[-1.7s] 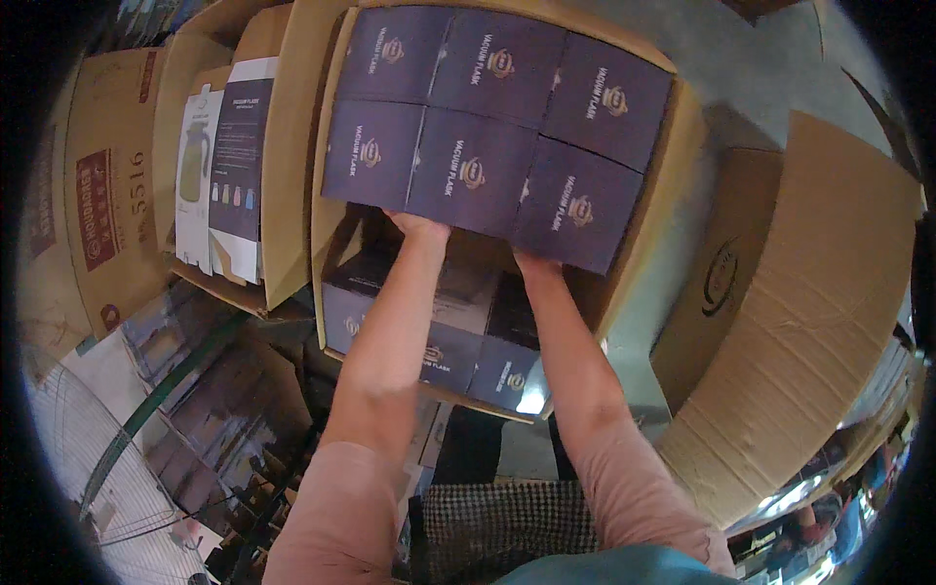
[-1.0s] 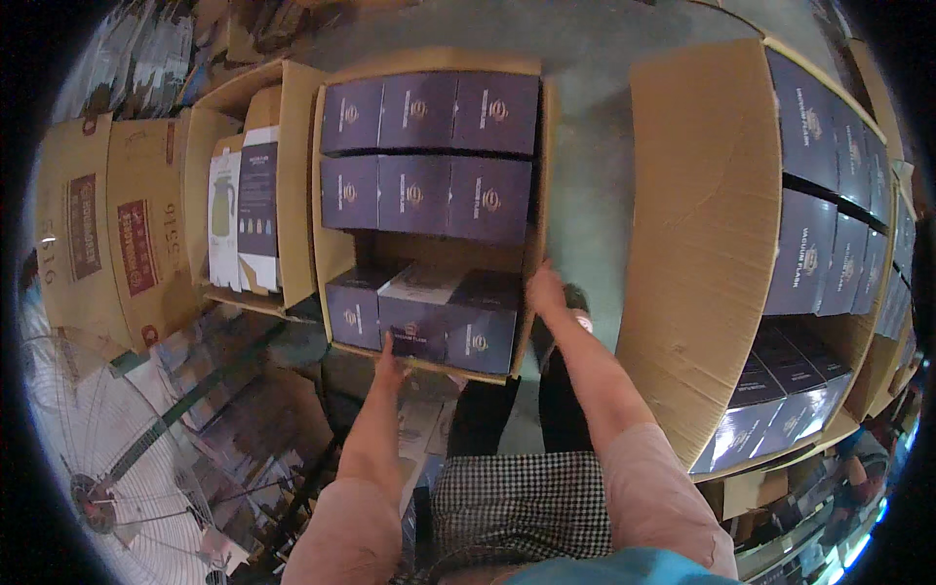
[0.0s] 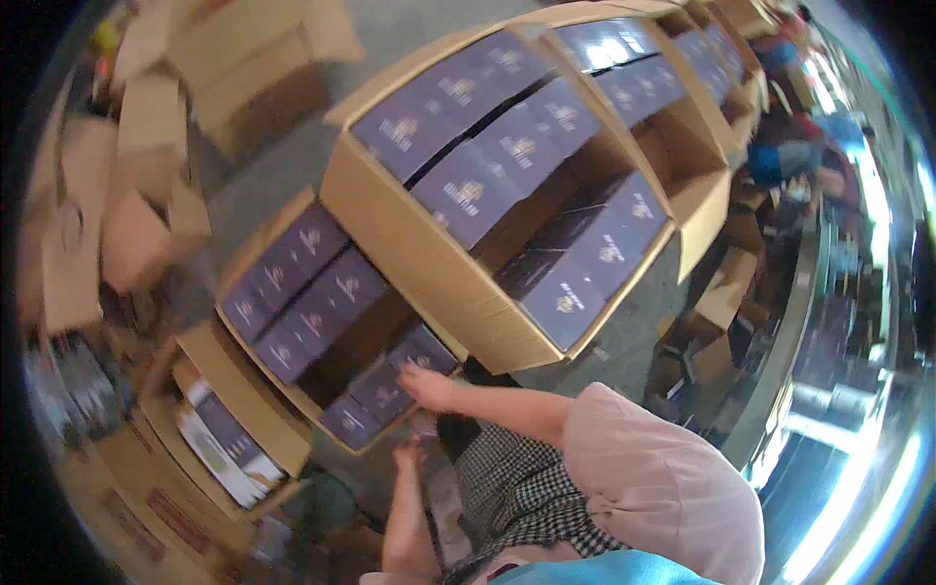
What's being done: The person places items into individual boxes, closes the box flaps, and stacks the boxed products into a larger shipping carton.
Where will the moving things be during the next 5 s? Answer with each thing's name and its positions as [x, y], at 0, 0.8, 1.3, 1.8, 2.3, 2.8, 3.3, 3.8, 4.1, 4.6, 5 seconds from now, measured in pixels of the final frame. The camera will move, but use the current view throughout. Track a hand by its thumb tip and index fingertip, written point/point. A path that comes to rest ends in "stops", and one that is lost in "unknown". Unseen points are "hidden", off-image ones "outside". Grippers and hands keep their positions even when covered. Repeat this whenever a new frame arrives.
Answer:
purple and white vacuum flask box: hidden [777, 432] [777, 432] [775, 445] [789, 450] [814, 462] [815, 481] [829, 467] [842, 473] [815, 444] [818, 452]
left hand: [419, 434]/[418, 439] [562, 394]/[548, 380] [746, 366]/[742, 356] [788, 398]/[789, 394] [804, 431]/[803, 414] [829, 425]/[827, 427] [823, 444]/[831, 452] [847, 466]/[844, 469] [861, 449]/[855, 452] [831, 432]/[825, 435] [840, 440]/[830, 445]
right hand: [415, 388]/[408, 377] [679, 456]/[683, 454] [766, 434]/[770, 446] [751, 459]/[742, 467] [763, 483]/[763, 486] [819, 514]/[818, 500] [822, 523]/[817, 524] [831, 515]/[830, 515] [853, 482]/[850, 488] [827, 440]/[835, 452] [825, 447]/[830, 452]

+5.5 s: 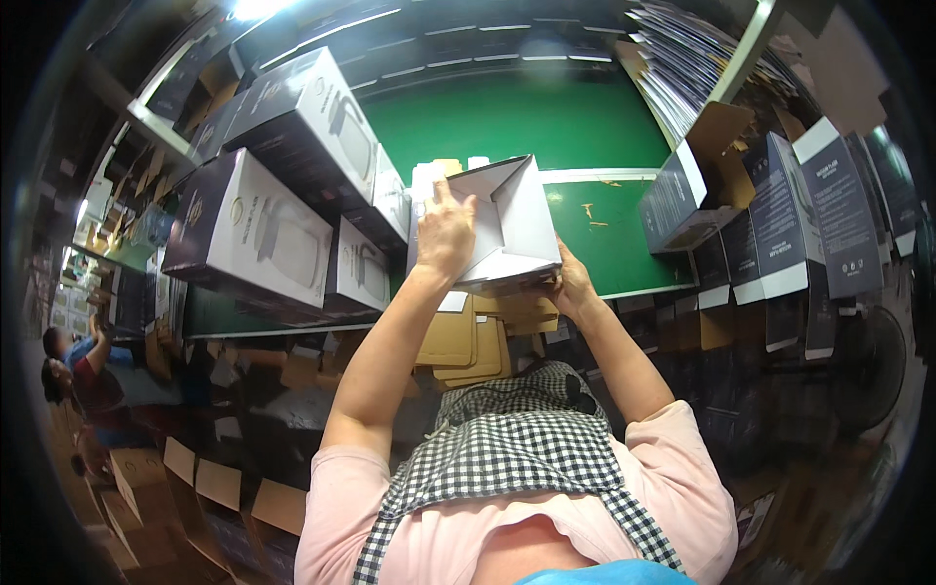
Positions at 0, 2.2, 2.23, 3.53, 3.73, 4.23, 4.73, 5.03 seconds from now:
purple and white vacuum flask box: [497, 234] hidden hidden hidden hidden hidden [697, 193] [697, 193]
purple and white vacuum flask box: hidden [482, 173] [474, 177] [529, 259] [496, 221] [423, 235] [384, 298] [345, 323]
left hand: [480, 202]/[437, 173] [448, 219]/[410, 204] [445, 218]/[416, 193] [609, 322]/[537, 224] [471, 258]/[469, 238] [359, 201]/[392, 199] [390, 221]/[384, 202] [369, 229]/[370, 211]
right hand: [557, 240]/[536, 239] [570, 173]/[570, 159] [572, 166]/[574, 153] [586, 63]/[567, 49] [588, 64]/[561, 40] [577, 86]/[514, 40] [447, 233]/[441, 146] [436, 273]/[418, 191]

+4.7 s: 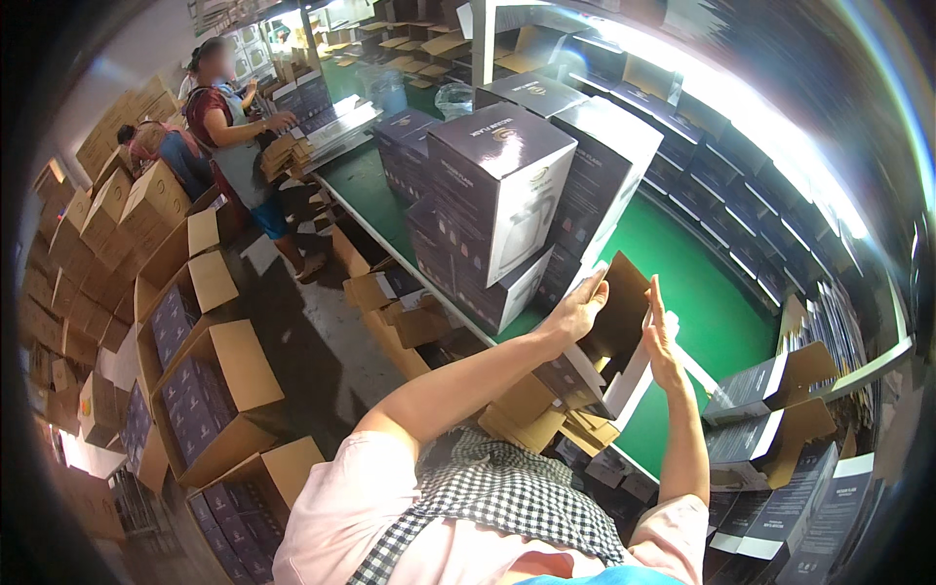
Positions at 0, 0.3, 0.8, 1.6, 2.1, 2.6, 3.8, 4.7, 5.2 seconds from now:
purple and white vacuum flask box: [607, 344] [594, 339] [600, 332] [723, 411] [741, 372] stops
purple and white vacuum flask box: [589, 335] [589, 335] [589, 335] [589, 335] [589, 335] [589, 347] [681, 357] [628, 352] [588, 344]
left hand: [609, 292]/[607, 273] [592, 282]/[596, 269] [597, 322]/[598, 255] [638, 382]/[652, 364] [697, 355]/[694, 351] [565, 355]/[536, 316] [657, 444]/[679, 360] [651, 371]/[647, 289] [582, 287]/[588, 286]
right hand: [620, 332]/[673, 279] [612, 354]/[640, 292] [649, 339]/[661, 331] [662, 451]/[714, 451] [689, 418]/[718, 424] [620, 377]/[634, 378] [757, 303]/[736, 299] [634, 314]/[689, 274] [591, 334]/[595, 324]

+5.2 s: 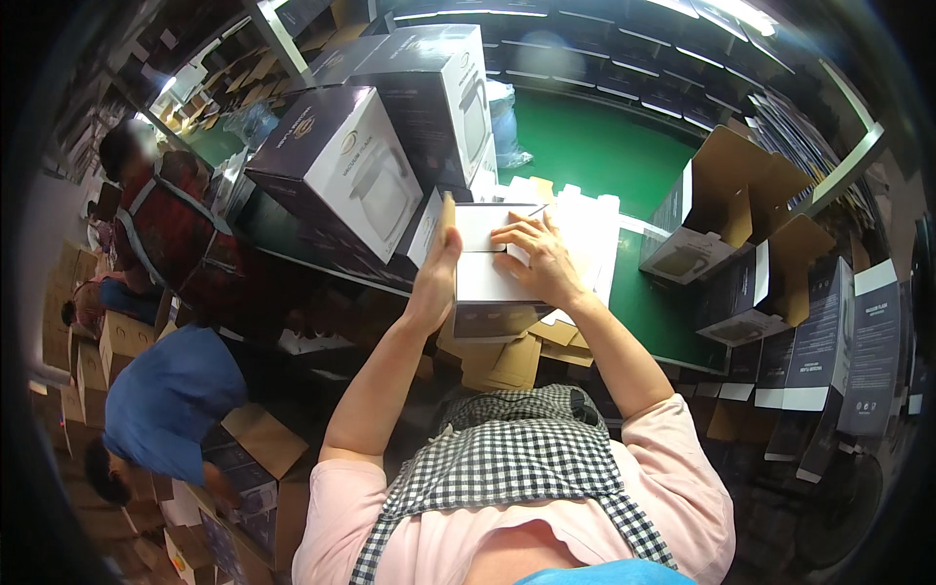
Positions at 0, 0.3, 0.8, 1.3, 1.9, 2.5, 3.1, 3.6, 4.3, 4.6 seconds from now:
purple and white vacuum flask box: [500, 271] [496, 270] [575, 289] [706, 299] [705, 338] [727, 279] [721, 291] [720, 285] [692, 293] [688, 293]
blue flask in a clear plastic bag: [502, 127] [502, 127] [502, 127] [502, 127] [517, 121] [666, 152] [763, 272] [714, 288] stops
left hand: [445, 224]/[467, 215] [496, 260]/[450, 200] [431, 316]/[444, 250] [644, 314]/[664, 286] [504, 124]/[482, 128] [575, 88]/[580, 102] [732, 250]/[725, 239] [681, 293]/[693, 258] [695, 328]/[697, 277] [694, 322]/[705, 282]
right hand: [496, 259]/[498, 247] [556, 235]/[558, 226] [566, 382]/[661, 314] [685, 345]/[718, 343] [668, 384]/[683, 381] [674, 325]/[707, 318] [678, 316]/[684, 307] [732, 321]/[773, 314] [687, 331]/[712, 269] [725, 276]/[737, 268]

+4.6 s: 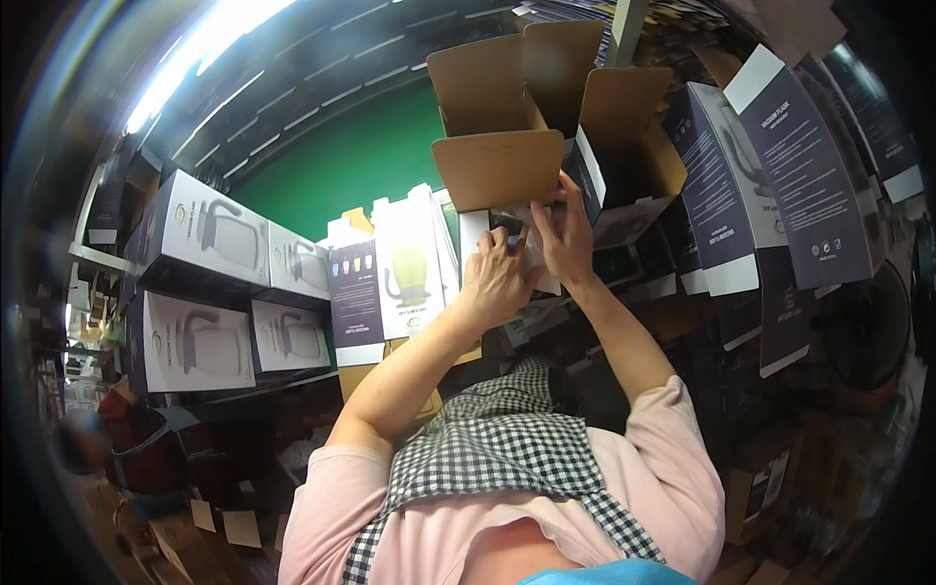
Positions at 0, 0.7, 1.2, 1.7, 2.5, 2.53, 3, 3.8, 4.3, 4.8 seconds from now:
purple and white vacuum flask box: [512, 249] [509, 257] [510, 260] [515, 255] [531, 252] [529, 251] [529, 263] [525, 263] [563, 207] [545, 220]
left hand: [537, 273]/[525, 225] [479, 294]/[477, 266] [478, 299]/[478, 284] [478, 298]/[482, 279] [512, 310]/[506, 281] [514, 311]/[507, 282] [539, 307]/[540, 293] [502, 252]/[472, 245] [541, 252]/[512, 223] [298, 417]/[296, 414]
right hand: [539, 207]/[556, 184] [541, 295]/[528, 250] [537, 311]/[527, 259] [552, 296]/[536, 241] [563, 290]/[548, 249] [562, 293]/[548, 259] [551, 309]/[553, 310] [549, 289]/[583, 258] [588, 238]/[601, 229] [397, 376]/[388, 348]

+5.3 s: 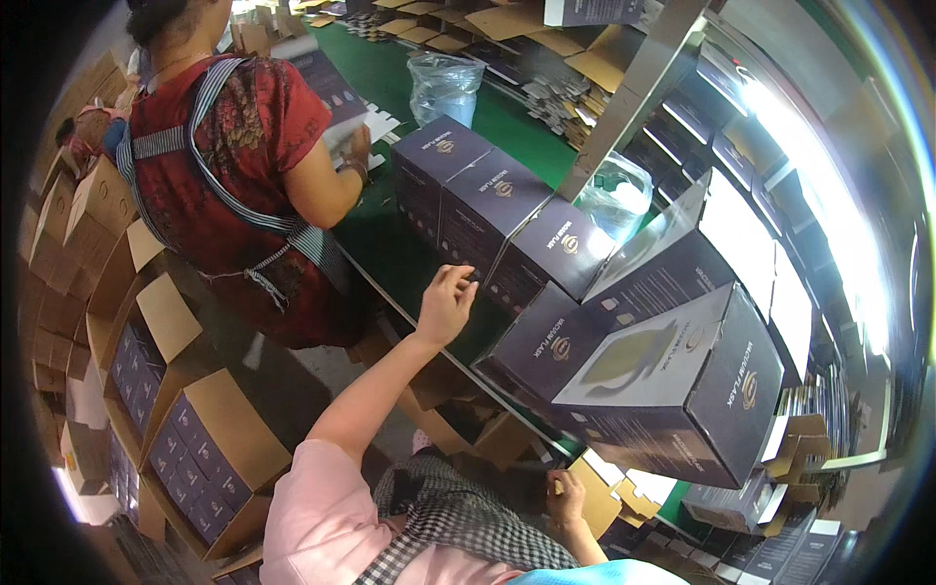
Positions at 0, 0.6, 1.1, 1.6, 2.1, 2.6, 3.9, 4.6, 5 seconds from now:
purple and white vacuum flask box: [762, 501] [762, 501] [762, 501] [762, 501] [762, 501] [762, 501] [762, 501] [744, 514] [743, 517]
purple and white vacuum flask box: [727, 505] [727, 505] [727, 505] [727, 505] [727, 505] [727, 505] [735, 489] stops
blue flask in a clear plastic bag: [445, 92] [444, 98] [467, 120] [405, 47] [472, 118] [794, 460] [778, 502] [779, 507] [765, 516]
left hand: [473, 282]/[472, 268] [428, 113]/[421, 100] [468, 116]/[450, 114] [406, 51]/[381, 70] [473, 180]/[448, 164] [773, 459]/[793, 454] [736, 495]/[744, 461] [750, 508]/[754, 494] [753, 503]/[763, 481]
right hand: [554, 479]/[552, 475] [480, 470]/[484, 467] [474, 477]/[476, 478] [482, 470]/[487, 468] [566, 554]/[572, 552] [728, 549]/[739, 545] [738, 520]/[727, 517] [797, 499]/[819, 481] [792, 503]/[788, 499]

